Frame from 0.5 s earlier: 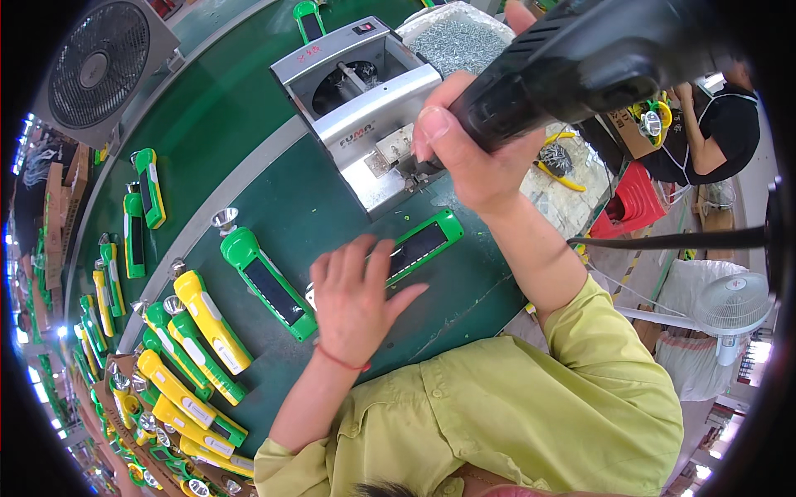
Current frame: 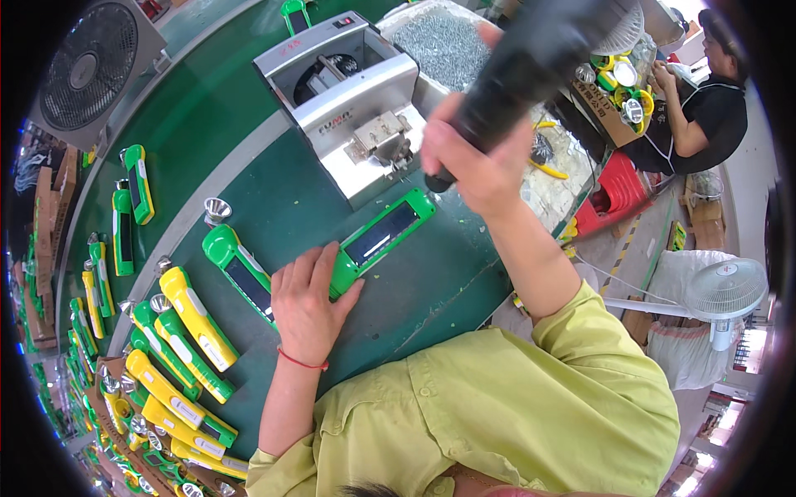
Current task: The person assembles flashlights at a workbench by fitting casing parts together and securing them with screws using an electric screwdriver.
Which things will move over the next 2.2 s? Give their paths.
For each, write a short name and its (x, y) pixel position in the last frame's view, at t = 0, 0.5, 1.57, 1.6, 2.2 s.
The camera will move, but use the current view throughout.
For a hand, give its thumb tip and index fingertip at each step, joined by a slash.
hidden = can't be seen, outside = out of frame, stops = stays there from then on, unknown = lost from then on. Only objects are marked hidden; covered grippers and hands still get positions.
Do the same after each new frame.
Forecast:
black electric screwdriver: (522, 72) (557, 138) (464, 34) (449, 45) (492, 79)
green flashlight with solar panel: (367, 245) (371, 247) (409, 232) stops
left hand: (353, 286)/(334, 247) (351, 286)/(336, 246) (389, 277)/(374, 235) (390, 278)/(375, 236) (400, 262)/(380, 227)
right hand: (427, 130)/(455, 77) (437, 178)/(458, 172) (383, 102)/(427, 11) (375, 106)/(407, 23) (378, 169)/(413, 102)

